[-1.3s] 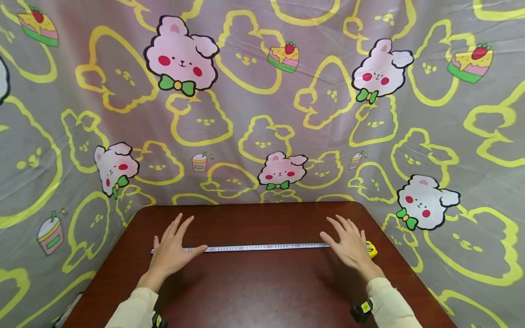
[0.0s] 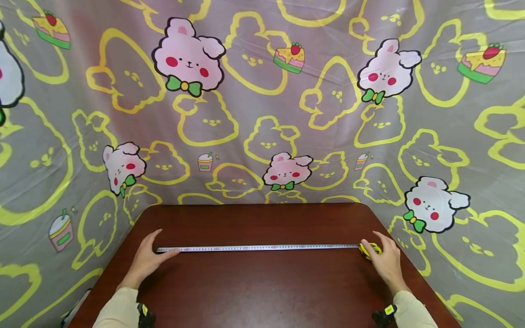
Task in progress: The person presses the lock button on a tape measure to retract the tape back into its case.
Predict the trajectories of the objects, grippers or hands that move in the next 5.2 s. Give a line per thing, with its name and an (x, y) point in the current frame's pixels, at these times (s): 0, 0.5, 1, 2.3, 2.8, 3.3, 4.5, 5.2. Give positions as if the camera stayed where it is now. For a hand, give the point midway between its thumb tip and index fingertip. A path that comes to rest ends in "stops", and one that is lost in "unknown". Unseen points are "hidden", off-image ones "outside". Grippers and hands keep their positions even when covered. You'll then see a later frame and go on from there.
yellow tape measure: (372, 249) (372, 249) (371, 249) (371, 250) (372, 247) (381, 241) (386, 229) (386, 224)
left hand: (168, 241) (160, 246) (164, 250) (161, 254) (156, 249) (153, 240) (145, 220) (145, 221)
right hand: (369, 238) (377, 248) (372, 248) (370, 250) (371, 247) (378, 238) (380, 225) (384, 221)

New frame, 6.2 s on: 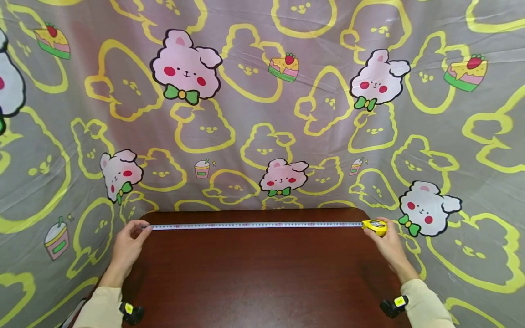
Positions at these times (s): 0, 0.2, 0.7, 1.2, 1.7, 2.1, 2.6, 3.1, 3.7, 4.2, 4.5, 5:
yellow tape measure: (375, 227) (373, 227) (371, 227) (367, 227) (365, 227) (364, 228) (361, 228) (357, 229) (352, 227) (349, 227) stops
left hand: (148, 226) (149, 227) (149, 226) (153, 226) (154, 226) (156, 227) (158, 226) (160, 227) (162, 226) (163, 227) stops
right hand: (373, 224) (371, 224) (369, 224) (364, 225) (362, 225) (360, 225) (358, 226) (353, 226) (348, 224) (344, 225) stops

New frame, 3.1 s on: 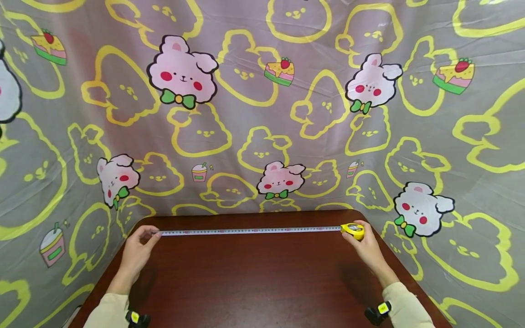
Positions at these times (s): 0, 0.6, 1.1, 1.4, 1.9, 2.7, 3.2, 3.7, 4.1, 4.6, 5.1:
yellow tape measure: (354, 231) (348, 229) (346, 229) (344, 229) (343, 230) (339, 230) (338, 230) (335, 231) (333, 231) (331, 233) (327, 235)
left hand: (158, 231) (159, 231) (161, 232) (161, 232) (164, 231) (168, 231) (170, 231) (175, 234) (179, 234) (183, 234) (188, 235)
right hand: (350, 228) (345, 226) (341, 226) (340, 227) (338, 227) (335, 227) (333, 228) (331, 230) (328, 230) (327, 230) (323, 232)

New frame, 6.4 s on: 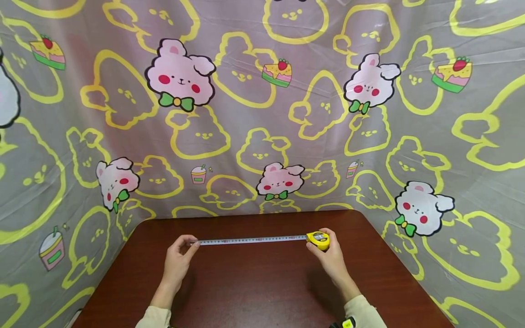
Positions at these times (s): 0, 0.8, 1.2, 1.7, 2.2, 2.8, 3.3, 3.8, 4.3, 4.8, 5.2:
yellow tape measure: (319, 240) (315, 242) (312, 243) (308, 244) (304, 245) (297, 246) (295, 246) (291, 247) (287, 248) (282, 249) (278, 249)
left hand: (197, 242) (208, 242) (212, 243) (215, 244) (221, 245) (223, 246) (227, 245) (232, 246) (240, 245) (245, 246) (253, 247)
right hand: (313, 238) (309, 240) (307, 241) (302, 242) (298, 244) (290, 245) (289, 246) (286, 247) (281, 247) (276, 247) (272, 248)

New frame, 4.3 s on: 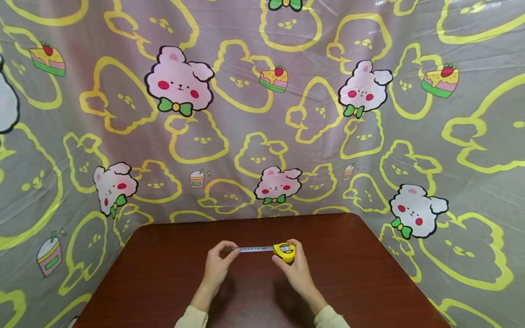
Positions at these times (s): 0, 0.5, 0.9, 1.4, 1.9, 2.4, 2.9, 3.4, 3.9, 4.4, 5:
yellow tape measure: (285, 251) (280, 252) (276, 253) (272, 255) (270, 254) (270, 254) (269, 254) (279, 257) (282, 265) (281, 272) (280, 272)
left hand: (238, 249) (243, 250) (251, 251) (256, 252) (257, 251) (257, 250) (257, 250) (252, 250) (250, 252) (248, 254) (245, 257)
right hand: (279, 250) (274, 251) (270, 251) (266, 254) (264, 254) (264, 253) (264, 253) (273, 256) (276, 266) (276, 273) (275, 274)

